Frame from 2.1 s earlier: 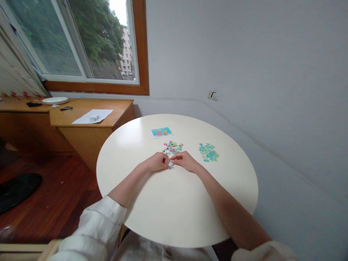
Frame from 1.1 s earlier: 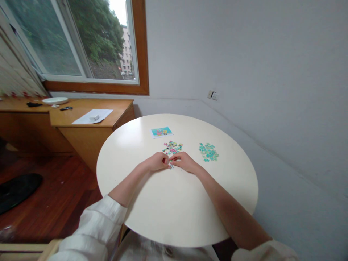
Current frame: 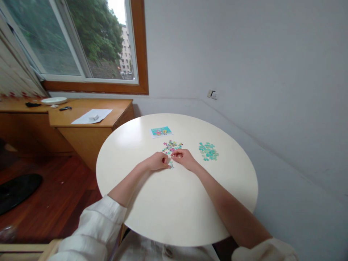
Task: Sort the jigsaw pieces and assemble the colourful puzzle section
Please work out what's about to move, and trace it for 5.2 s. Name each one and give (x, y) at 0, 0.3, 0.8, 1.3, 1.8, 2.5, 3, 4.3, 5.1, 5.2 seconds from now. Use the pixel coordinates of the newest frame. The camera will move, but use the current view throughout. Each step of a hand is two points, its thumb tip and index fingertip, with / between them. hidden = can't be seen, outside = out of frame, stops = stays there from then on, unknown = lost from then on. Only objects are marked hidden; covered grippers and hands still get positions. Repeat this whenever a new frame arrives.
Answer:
pale green jigsaw piece: (171, 157) (182, 147) (182, 147) (181, 148) hidden hidden hidden hidden hidden hidden
left hand: (170, 167)/(163, 165) (169, 164)/(164, 164) (165, 162)/(171, 161) (164, 162)/(170, 162) (165, 162)/(170, 162) (164, 161)/(170, 162) (164, 162)/(170, 162) (164, 161)/(170, 162) (167, 161)/(169, 163) (169, 161)/(169, 163)
right hand: (171, 158)/(171, 156) (183, 146)/(184, 147) (183, 146)/(184, 147) (182, 148)/(182, 149) (179, 151)/(177, 147) (182, 151)/(181, 150) (183, 152)/(181, 151) (183, 146)/(185, 148) (182, 148)/(182, 146) (181, 149)/(181, 146)

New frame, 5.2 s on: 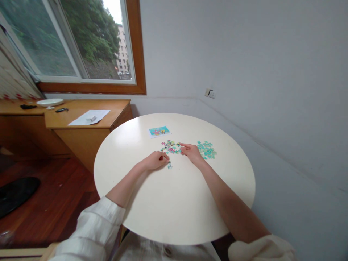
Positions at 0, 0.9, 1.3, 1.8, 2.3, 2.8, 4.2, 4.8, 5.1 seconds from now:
turquoise jigsaw piece: (179, 151) (174, 166) stops
right hand: (180, 149)/(179, 146) (174, 165)/(172, 164) (173, 165)/(171, 164) (173, 165)/(170, 164) (173, 165)/(171, 164) (174, 166)/(172, 166) (172, 165)/(171, 164) (172, 165)/(173, 163) (173, 165)/(174, 164)

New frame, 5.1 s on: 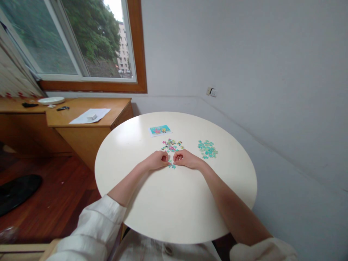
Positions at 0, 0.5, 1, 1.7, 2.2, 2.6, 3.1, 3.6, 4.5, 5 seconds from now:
left hand: (170, 164)/(164, 163) (170, 164)/(165, 163) (166, 150)/(162, 153) (156, 147)/(159, 147) (158, 149)/(161, 149) (158, 151)/(162, 149) stops
right hand: (174, 164)/(175, 163) (174, 164)/(174, 164) (180, 147)/(180, 148) (179, 152)/(173, 148) (178, 152)/(174, 149) (179, 152)/(175, 149) (180, 150)/(179, 154) (182, 150)/(181, 148) (182, 150)/(181, 149) (181, 146)/(180, 145)

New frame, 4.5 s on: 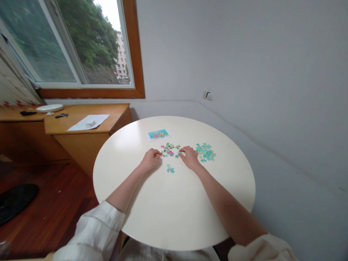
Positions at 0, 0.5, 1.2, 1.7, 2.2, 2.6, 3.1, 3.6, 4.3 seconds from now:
turquoise patterned jigsaw piece: (179, 152) (179, 150) (179, 150) (172, 158) (171, 165) stops
right hand: (180, 154)/(179, 153) (178, 150)/(178, 149) (179, 148)/(179, 147) (173, 159)/(173, 157) (171, 165)/(172, 165) stops

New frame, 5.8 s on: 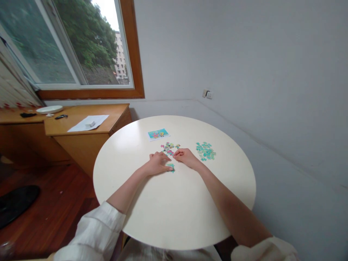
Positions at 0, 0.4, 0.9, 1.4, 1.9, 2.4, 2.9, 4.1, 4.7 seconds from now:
green and dark jigsaw piece: hidden hidden hidden hidden hidden (161, 153) (160, 153) (168, 165) (167, 166)
left hand: (173, 169)/(171, 162) (171, 172)/(172, 164) (170, 165)/(170, 163) (157, 154)/(162, 152) (161, 157)/(164, 156) (158, 157)/(161, 156) (157, 157)/(160, 152) (168, 163)/(167, 165) (168, 164)/(168, 166)
right hand: (173, 157)/(174, 158) (178, 149)/(179, 151) (179, 152)/(177, 152) (173, 158)/(169, 152) stops

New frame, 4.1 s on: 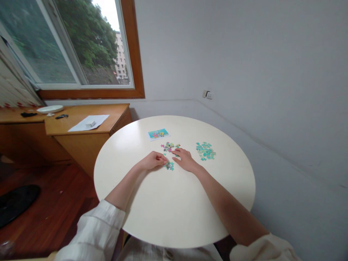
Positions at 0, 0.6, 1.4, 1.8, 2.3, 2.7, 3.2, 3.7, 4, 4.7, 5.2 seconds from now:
green and dark jigsaw piece: (167, 165) (167, 165) (167, 162) (165, 159) (163, 156) (162, 154) (162, 154) hidden hidden hidden hidden
multicoloured jigsaw piece: hidden hidden hidden hidden hidden (159, 153) (160, 155) (166, 161) (167, 159) stops
left hand: (168, 163)/(167, 164) (168, 164)/(167, 165) (166, 159)/(165, 159) (165, 157)/(164, 158) (162, 153)/(161, 154) (160, 151)/(159, 151) (161, 154)/(160, 153) (167, 160)/(165, 158) stops
right hand: (173, 158)/(171, 152) (173, 158)/(171, 152) (182, 151)/(176, 150) (177, 155)/(178, 154) (177, 155)/(178, 155) (179, 155)/(178, 154) (182, 153)/(178, 154) (172, 154)/(167, 153) (166, 161)/(163, 155) (170, 159)/(167, 157) (170, 159)/(167, 158)

